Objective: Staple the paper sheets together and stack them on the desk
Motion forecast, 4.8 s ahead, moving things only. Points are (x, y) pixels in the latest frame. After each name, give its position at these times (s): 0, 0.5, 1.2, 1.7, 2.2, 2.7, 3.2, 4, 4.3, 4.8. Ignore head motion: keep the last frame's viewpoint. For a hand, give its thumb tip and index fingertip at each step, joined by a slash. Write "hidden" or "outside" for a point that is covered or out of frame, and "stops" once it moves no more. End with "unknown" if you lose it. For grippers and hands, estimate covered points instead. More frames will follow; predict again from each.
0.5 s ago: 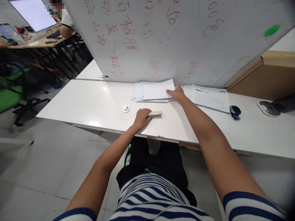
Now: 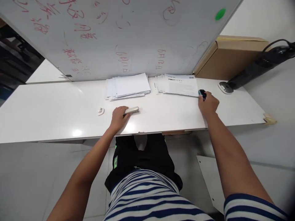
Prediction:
printed sheet with PONY letterhead: (183, 86) (183, 86) (183, 86) (183, 86) (183, 86) (180, 87) (177, 88) (155, 122) (165, 122) (165, 121)
left hand: (130, 113)/(130, 109) (131, 113)/(130, 109) (131, 113)/(130, 109) (130, 113)/(130, 109) (131, 113)/(130, 109) (130, 113)/(130, 109) (130, 113)/(130, 109) (148, 118)/(150, 117) (151, 118)/(152, 118) (151, 117)/(152, 118)
right hand: (201, 97)/(205, 93) (201, 97)/(205, 95) (199, 95)/(205, 91) (199, 95)/(206, 89) (197, 94)/(203, 87) (182, 94)/(180, 92) (182, 91)/(183, 91) (160, 133)/(155, 125) (180, 95)/(179, 88) (180, 95)/(179, 95)

